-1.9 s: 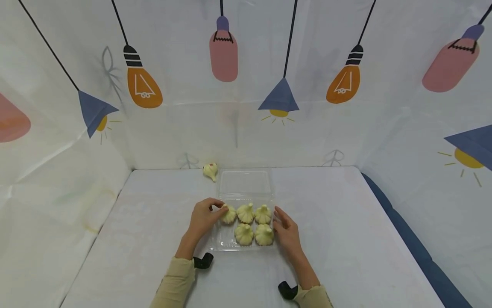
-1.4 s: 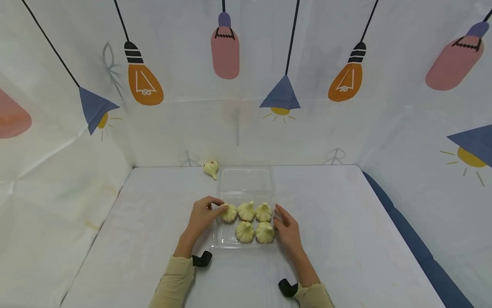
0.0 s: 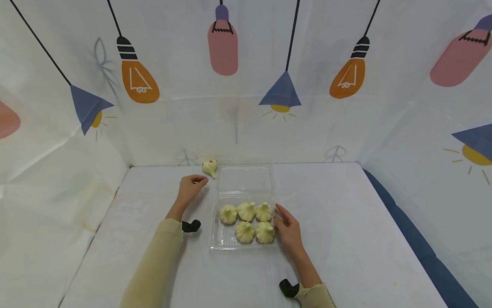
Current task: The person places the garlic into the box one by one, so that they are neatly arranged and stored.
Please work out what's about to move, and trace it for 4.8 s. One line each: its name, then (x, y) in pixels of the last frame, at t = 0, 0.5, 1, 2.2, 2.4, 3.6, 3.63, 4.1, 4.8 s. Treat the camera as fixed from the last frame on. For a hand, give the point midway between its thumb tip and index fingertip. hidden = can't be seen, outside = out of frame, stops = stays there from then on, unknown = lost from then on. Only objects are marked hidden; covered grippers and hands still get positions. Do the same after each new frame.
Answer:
white garlic bulb: (209, 167) (209, 167) (210, 166) (206, 173) (201, 179) (201, 194) (202, 195) (205, 206) (216, 220)
left hand: (206, 180) (210, 178) (212, 176) (196, 171) (193, 171) (192, 188) (192, 189) (196, 199) (211, 214)

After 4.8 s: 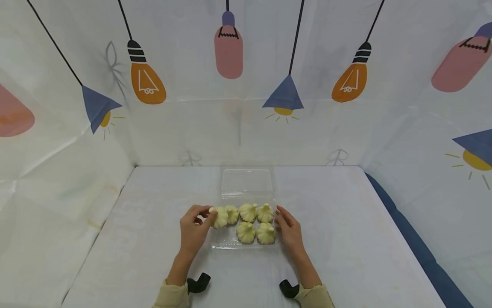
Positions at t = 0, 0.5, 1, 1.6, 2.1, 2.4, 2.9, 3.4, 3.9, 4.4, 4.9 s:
white garlic bulb: (219, 217) (222, 225) (226, 228) (227, 231) (227, 236) (226, 238) (227, 239) (229, 238) (228, 239) (231, 238) (228, 234)
left hand: (214, 213) (218, 220) (221, 223) (226, 225) (227, 227) (228, 228) (229, 230) (230, 230) (229, 229) (228, 228) (211, 210)
right hand: (279, 213) (280, 213) (280, 212) (280, 213) (280, 213) (280, 213) (280, 214) (280, 213) (280, 214) (280, 213) (285, 200)

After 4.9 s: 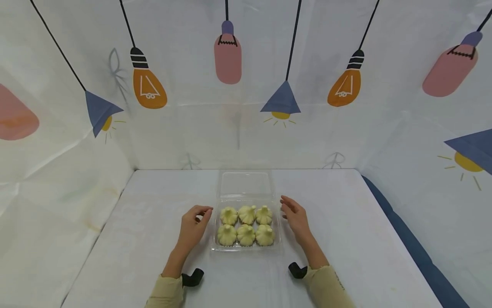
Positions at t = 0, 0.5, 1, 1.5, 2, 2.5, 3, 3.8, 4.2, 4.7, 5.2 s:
clear plastic clamshell box: (246, 211) (246, 211) (246, 211) (246, 211) (245, 207) (245, 197) (244, 194) (243, 206) (244, 213) stops
left hand: (211, 212) (205, 184) (212, 182) (216, 184) (215, 182) (213, 175) (211, 176) (208, 187) (207, 196) (209, 212) (209, 226)
right hand: (283, 202) (283, 184) (278, 183) (275, 183) (275, 178) (275, 170) (274, 169) (280, 178) (282, 188) (282, 206) (281, 219)

